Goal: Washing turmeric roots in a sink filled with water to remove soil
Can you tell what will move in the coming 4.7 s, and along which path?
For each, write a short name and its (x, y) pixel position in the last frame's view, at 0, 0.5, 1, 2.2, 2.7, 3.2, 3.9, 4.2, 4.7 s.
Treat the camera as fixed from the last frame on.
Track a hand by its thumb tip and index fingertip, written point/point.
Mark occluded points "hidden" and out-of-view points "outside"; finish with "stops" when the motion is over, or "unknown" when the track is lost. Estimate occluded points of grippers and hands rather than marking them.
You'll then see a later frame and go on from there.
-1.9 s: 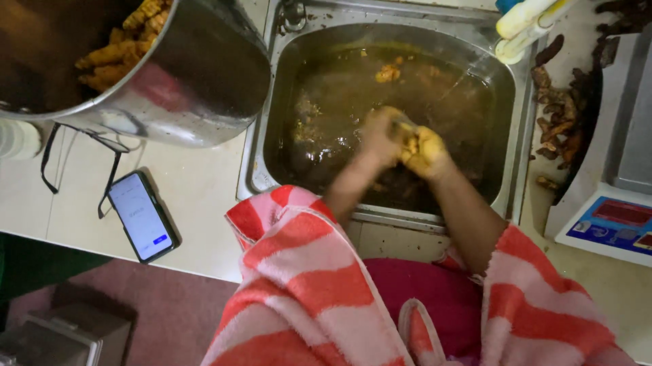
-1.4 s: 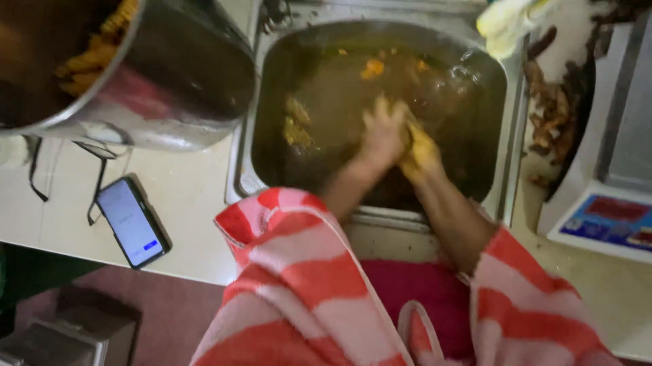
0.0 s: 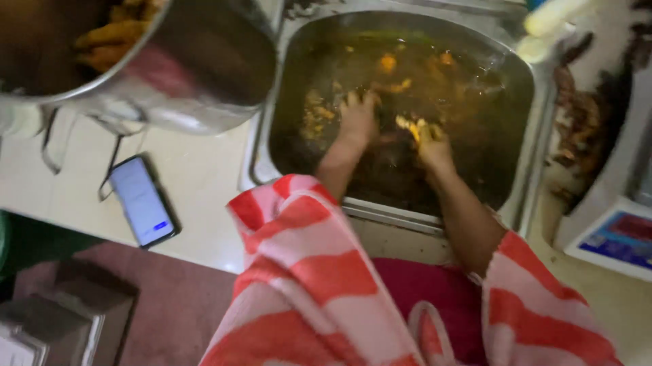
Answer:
steel wool scrubber: (410, 123) (420, 141) (418, 103) (420, 127) (437, 128) (422, 111) (408, 120) (420, 130) (365, 108)
knobbly turmeric root: (410, 127) (419, 116) (432, 101) (469, 94) hidden hidden hidden hidden (409, 122)
left hand: (380, 127)/(382, 108) (415, 139)/(416, 133) (409, 113)/(413, 106) (442, 141)/(429, 122) (448, 131)/(444, 106) (415, 113)/(412, 90) (412, 119)/(407, 107) (417, 129)/(415, 114) (378, 106)/(370, 101)
right hand: (421, 122)/(417, 133) (424, 112)/(427, 129) (448, 89)/(448, 87) (448, 106)/(459, 82) (448, 108)/(434, 112) (436, 106)/(415, 105) (443, 100)/(393, 103) (456, 100)/(406, 103) (400, 136)/(404, 107)

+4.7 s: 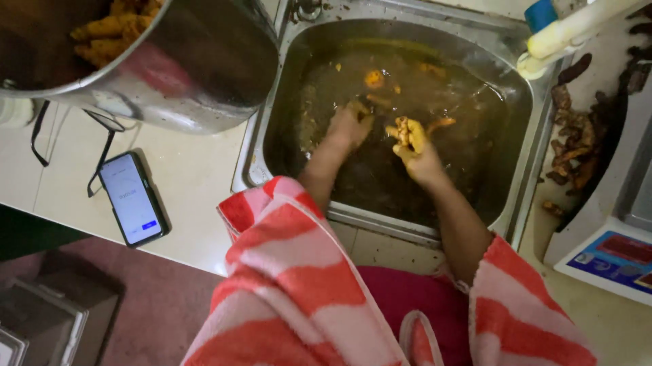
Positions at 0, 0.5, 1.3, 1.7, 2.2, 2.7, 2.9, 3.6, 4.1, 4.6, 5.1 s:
steel wool scrubber: (361, 116) (408, 128) (408, 125) (398, 115) (384, 108) (390, 122) (387, 110) (416, 137) (413, 154) (391, 170) (377, 130)
knobbly turmeric root: (403, 132) (408, 137) (414, 144) (412, 129) (405, 132) (416, 130) (407, 128) (428, 130) (425, 141) (428, 151) (421, 146)
left hand: (374, 115)/(366, 109) (412, 123)/(404, 116) (416, 129)/(416, 120) (412, 123)/(413, 112) (395, 112)/(392, 104) (403, 120)/(403, 113) (398, 111)/(396, 104) (411, 144)/(412, 129) (419, 168)/(410, 151) (422, 162)/(421, 170) (390, 128)/(382, 120)
right hand: (394, 145)/(399, 117) (395, 150)/(396, 135) (398, 146)/(399, 143) (404, 136)/(403, 123) (396, 140)/(401, 140) (402, 131)/(407, 128) (396, 133)/(403, 129) (443, 117)/(416, 122) (445, 115)/(432, 114) (431, 127)/(428, 138) (434, 127)/(420, 153)

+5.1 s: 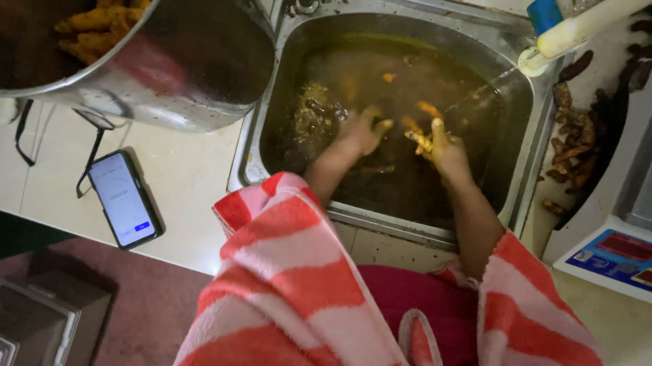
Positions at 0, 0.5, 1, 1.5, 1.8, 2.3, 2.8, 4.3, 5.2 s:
steel wool scrubber: (375, 123) (424, 121) (425, 126) (393, 115) (396, 125) (402, 142) (401, 139) (388, 139) (384, 124)
knobbly turmeric root: (420, 139) (436, 122) (427, 144) (421, 138) (426, 135) (423, 136) (417, 141) (414, 139) (407, 140)
left hand: (388, 121)/(379, 113) (430, 125)/(426, 111) (429, 125)/(425, 115) (402, 116)/(402, 107) (408, 116)/(404, 109) (413, 113)/(412, 113) (413, 125)/(417, 121) (407, 123)/(415, 113) (390, 137)/(390, 121)
right hand: (433, 120)/(419, 147) (420, 134)/(414, 130) (419, 132)/(416, 152) (430, 129)/(415, 157) (432, 123)/(416, 151) (436, 117)/(422, 142) (430, 122)/(416, 149) (428, 121)/(415, 151) (404, 149)/(406, 137)

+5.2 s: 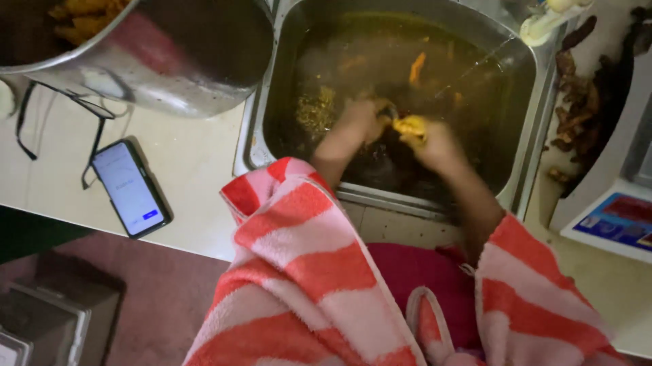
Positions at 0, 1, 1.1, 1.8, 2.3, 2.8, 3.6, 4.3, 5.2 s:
steel wool scrubber: (385, 112) (339, 140) (342, 142) (395, 85) (412, 106) (413, 116) (415, 131) (412, 132) (417, 117)
long slender turmeric root: hidden hidden hidden (435, 102) (419, 116) (427, 114) (438, 111) (434, 105) hidden
left hand: (391, 125)/(390, 109) (349, 146)/(346, 129) (350, 149)/(348, 131) (406, 92)/(395, 81) (414, 114)/(410, 89) (362, 122)/(365, 93) (422, 132)/(417, 123) (428, 139)/(419, 125) (424, 113)/(420, 100)
right hand: (405, 135)/(407, 124) (353, 60)/(364, 61) (376, 97)/(388, 89) (445, 98)/(427, 93) (418, 108)/(414, 104) (438, 100)/(419, 97) (446, 103)/(440, 94) (432, 108)/(441, 92) (422, 108)/(412, 125)

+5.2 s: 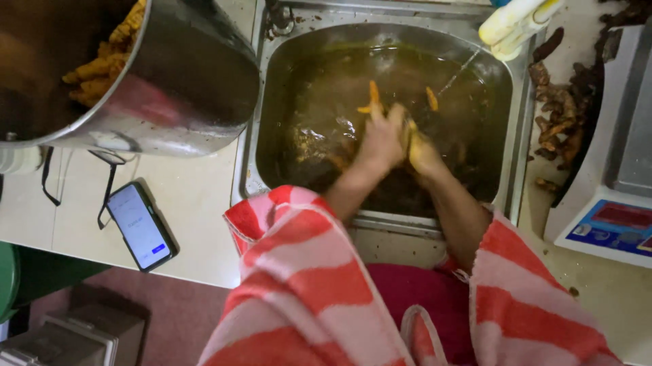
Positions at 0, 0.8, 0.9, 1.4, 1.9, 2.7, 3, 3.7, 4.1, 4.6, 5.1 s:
steel wool scrubber: (402, 130) (353, 122) (370, 127) (328, 136) (329, 146) (329, 142) (373, 126) (369, 111) (379, 130) (388, 144) (351, 131)
long slender turmeric root: hidden (407, 136) (406, 136) (393, 88) (107, 11) hidden hidden hidden hidden hidden hidden
curved turmeric root: hidden hidden hidden hidden hidden (356, 138) (386, 138) (384, 133) (405, 129) (391, 118) (405, 131)
left hand: (409, 126)/(404, 114) (360, 128)/(356, 111) (381, 124)/(372, 113) (338, 141)/(332, 127) (340, 151)/(332, 137) (343, 145)/(334, 131) (385, 123)/(367, 109) (364, 106)/(362, 92) (389, 130)/(380, 121) (389, 122)/(386, 118) (360, 141)/(345, 120)
right hand: (407, 121)/(399, 138) (416, 118)/(403, 134) (418, 122)/(405, 136) (389, 98)/(394, 83) outside (348, 147)/(356, 140) (384, 121)/(376, 125) (386, 129)/(381, 123) (404, 127)/(396, 116) (400, 118)/(388, 124) (415, 114)/(401, 113)

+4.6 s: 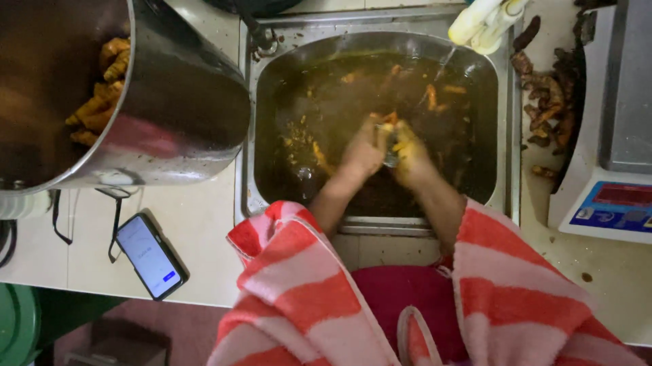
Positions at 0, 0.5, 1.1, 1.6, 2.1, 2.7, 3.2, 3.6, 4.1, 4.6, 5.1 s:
steel wool scrubber: (388, 147) (351, 138) (394, 141) (319, 157) (300, 170) (310, 167) (340, 141) (385, 126) (385, 128) (386, 130) hidden
curved turmeric root: (388, 122) (404, 133) (404, 141) (372, 101) (244, 97) (82, 92) stops
short dark turmeric root: hidden hidden hidden hidden hidden hidden (415, 129) (396, 127) (405, 138) (399, 132) hidden
left hand: (387, 126)/(384, 122) (360, 147)/(344, 128) (391, 147)/(386, 131) (332, 160)/(318, 144) (313, 170)/(300, 156) (321, 170)/(311, 155) (355, 142)/(342, 122) (392, 122)/(382, 108) (356, 151)/(352, 136) (383, 127)/(380, 112) (361, 184)/(359, 172)
right hand: (397, 120)/(386, 128) (411, 115)/(397, 116) (402, 124)/(394, 128) (357, 107)/(365, 111) unknown

